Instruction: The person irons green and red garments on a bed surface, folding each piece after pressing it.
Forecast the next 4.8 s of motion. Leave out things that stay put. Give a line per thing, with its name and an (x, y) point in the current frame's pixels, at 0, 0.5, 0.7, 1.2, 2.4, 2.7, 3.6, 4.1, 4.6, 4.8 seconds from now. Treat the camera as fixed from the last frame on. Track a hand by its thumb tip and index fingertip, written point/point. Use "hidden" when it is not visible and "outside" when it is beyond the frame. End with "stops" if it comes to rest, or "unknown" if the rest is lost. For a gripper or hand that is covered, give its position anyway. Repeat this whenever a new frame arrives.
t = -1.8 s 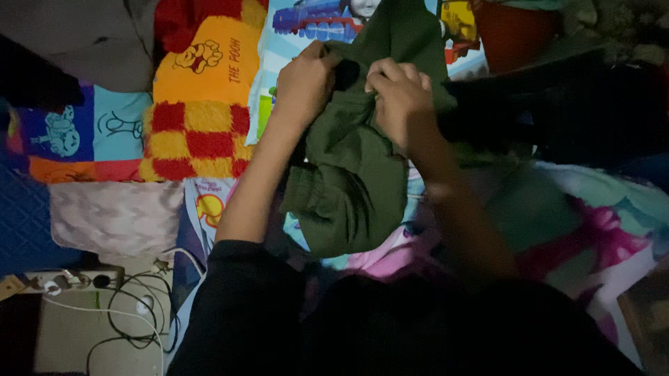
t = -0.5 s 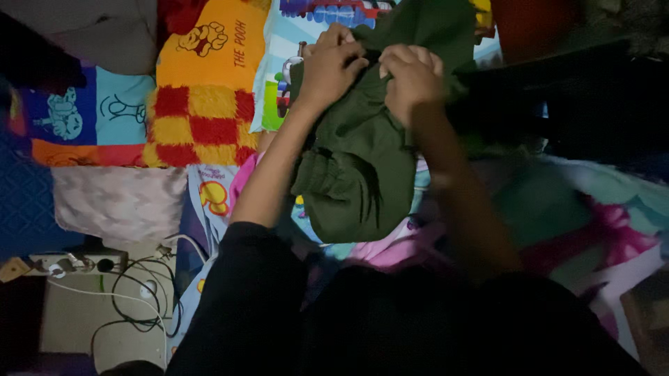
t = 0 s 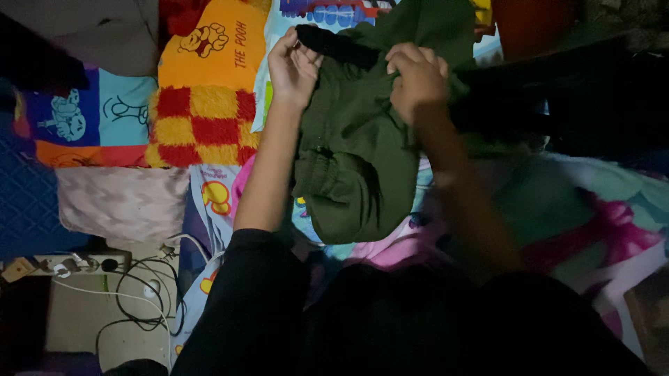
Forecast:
dark green shorts: (374, 117) (373, 113) (374, 113) (374, 113) (371, 112) (372, 109) (370, 108) (371, 109) (375, 102) (366, 96)
left hand: (295, 35)/(294, 44) (280, 29)/(291, 28) (289, 31)/(304, 20) (310, 43)/(321, 49) (322, 43)/(330, 24) (296, 31)/(313, 32) (320, 60)/(327, 46) (314, 43)/(318, 29) (329, 71)/(313, 40) (291, 41)/(290, 3)
right hand: (404, 82)/(394, 73) (408, 78)/(398, 69) (411, 79)/(399, 70) (413, 79)/(399, 69) (374, 46)/(370, 19) (372, 41)/(374, 12) (371, 41)/(374, 14) (371, 45)/(374, 16) (397, 11)/outside (408, 3)/outside

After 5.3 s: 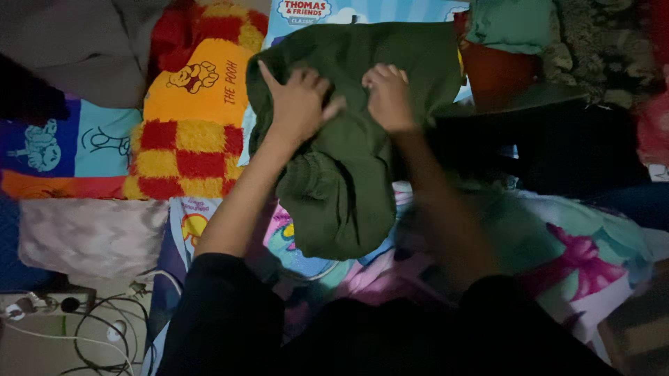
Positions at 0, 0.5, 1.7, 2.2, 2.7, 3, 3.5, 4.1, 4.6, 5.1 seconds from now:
dark green shorts: (350, 131) (337, 126) (352, 129) stops
black clothes iron: (497, 136) (497, 136) (526, 111) (440, 92) (425, 68) (445, 77) (453, 86) (454, 94) (456, 67) (450, 107)
left hand: (328, 97)/(315, 76) (290, 110)/(285, 58) (387, 117)/(387, 81) (369, 102)/(362, 60) (359, 84)/(358, 63) (363, 85)/(361, 63) (366, 87)/(363, 62) (366, 87)/(364, 59) (378, 108)/(361, 54) (376, 112)/(361, 58)
right hand: (381, 83)/(372, 80) (371, 82)/(379, 50) (550, 140)/(572, 127) (443, 42)/(446, 4) (411, 19)/(409, 11) (437, 26)/(439, 16) (448, 25)/(449, 19) (452, 33)/(453, 28) (455, 9)/(457, 5) (449, 64)/(454, 58)

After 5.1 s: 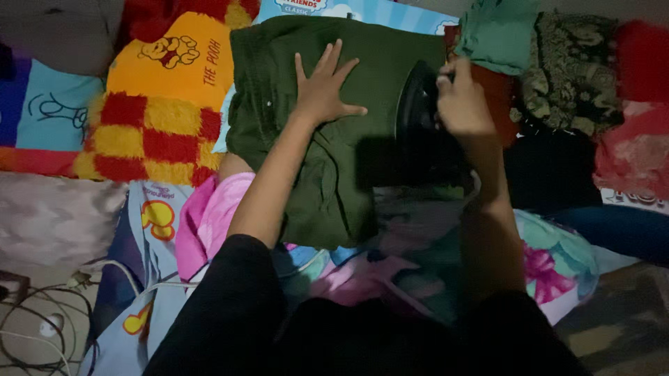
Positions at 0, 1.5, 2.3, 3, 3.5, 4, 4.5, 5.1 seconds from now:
dark green shorts: (337, 127) (332, 128) (336, 121) (349, 130) (330, 113) (339, 116) (339, 118) (332, 123)
black clothes iron: (431, 120) (308, 82) (407, 73) (321, 63) (366, 69) (426, 87) (434, 132) (464, 141)
left hand: (364, 114)/(355, 60) (259, 53)/(213, 41) (254, 51)/(221, 40) (262, 49)/(241, 47) (270, 45)/(246, 43) (266, 49)/(239, 41) (250, 46)/(205, 29) (250, 53)/(205, 32)
right hand: (443, 80)/(446, 75) (285, 52)/(290, 32) (400, 35)/(407, 17) (299, 18)/(304, 3) (360, 27)/(367, 9) (431, 44)/(443, 21) (439, 101)/(450, 85) (468, 109)/(479, 92)

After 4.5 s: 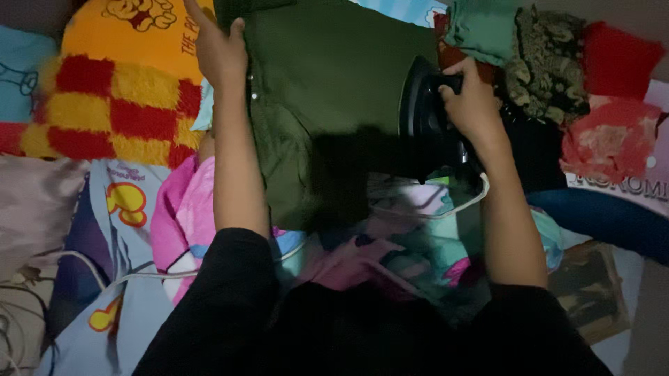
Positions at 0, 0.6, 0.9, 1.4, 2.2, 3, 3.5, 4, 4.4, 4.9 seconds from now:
dark green shorts: (329, 104) (323, 110) (318, 104) (326, 102) (325, 97) (335, 106) (329, 80) (329, 86) (341, 72) (328, 63)
black clothes iron: (437, 120) (464, 130) (468, 137) (496, 88) (510, 121) stops
left hand: (238, 22)/outside (238, 30)/(188, 2) (220, 26)/outside (221, 28)/(181, 4) (216, 12)/outside (252, 130)/(263, 113) (203, 27)/(214, 31) (280, 102)/(250, 77) (192, 75)/(185, 48) (164, 51)/(167, 40)
right hand: (440, 89)/(451, 73) (466, 98)/(476, 82) (471, 111)/(484, 96) (507, 96)/(524, 90) (461, 164)/(485, 160) (398, 165)/(396, 161) (419, 70)/(417, 56) (404, 83)/(407, 76) (481, 25)/(469, 27) (478, 15)/outside

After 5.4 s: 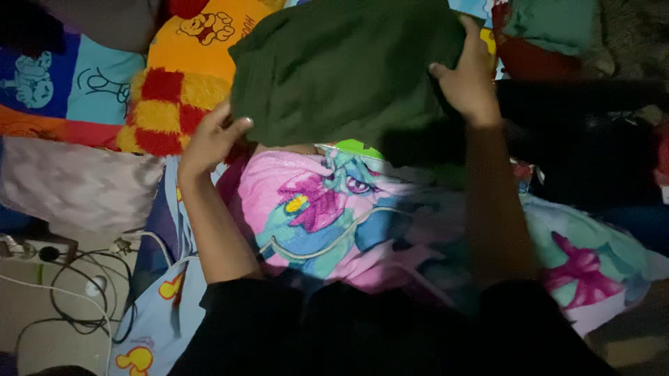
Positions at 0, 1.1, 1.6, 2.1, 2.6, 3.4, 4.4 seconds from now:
dark green shorts: (350, 75) (347, 94) (356, 98) (350, 87) (340, 80) (367, 53) (379, 61)
left hand: (248, 125)/(249, 103) (229, 69)/(242, 66) (228, 147)/(239, 129) (232, 84)/(222, 67) (224, 76)/(203, 65) (319, 10)/outside (400, 85)/(373, 23)
right hand: (436, 65)/(466, 15) (434, 50)/(450, 23) (482, 75)/(490, 67) unknown

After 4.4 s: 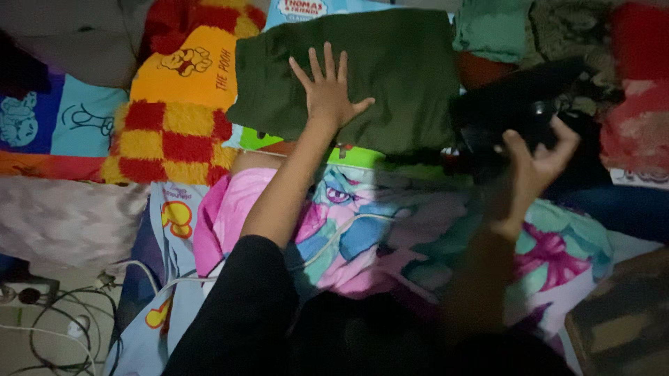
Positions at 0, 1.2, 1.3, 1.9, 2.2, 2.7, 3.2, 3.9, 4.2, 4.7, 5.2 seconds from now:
dark green shorts: (355, 84) (355, 84) (355, 84) (355, 84) (355, 84) (366, 90) (394, 83) (398, 82) (398, 79) (392, 80) (393, 88)
black clothes iron: (514, 115) (425, 61) (430, 61) (440, 70) (438, 71) (438, 69) (356, 78) (344, 90) (328, 94) (332, 82) (364, 82)
left hand: (372, 102)/(342, 51) (339, 82)/(330, 55) (340, 81)/(329, 53) (346, 79)/(331, 54) (313, 80)/(315, 65) (271, 81)/(250, 89) (290, 81)/(271, 78) (286, 76)/(277, 83) (273, 77)/(272, 81) (272, 79)/(270, 82) (291, 103)/(300, 90)
right hand: (510, 134)/(556, 116) (409, 21)/outside (415, 17)/outside (430, 31)/(440, 7) (428, 29)/(440, 8) (426, 25)/(430, 5) (339, 35)/(340, 20) (322, 50)/(322, 35) (304, 56)/(304, 36) (304, 38)/(310, 24) (352, 38)/(352, 24)

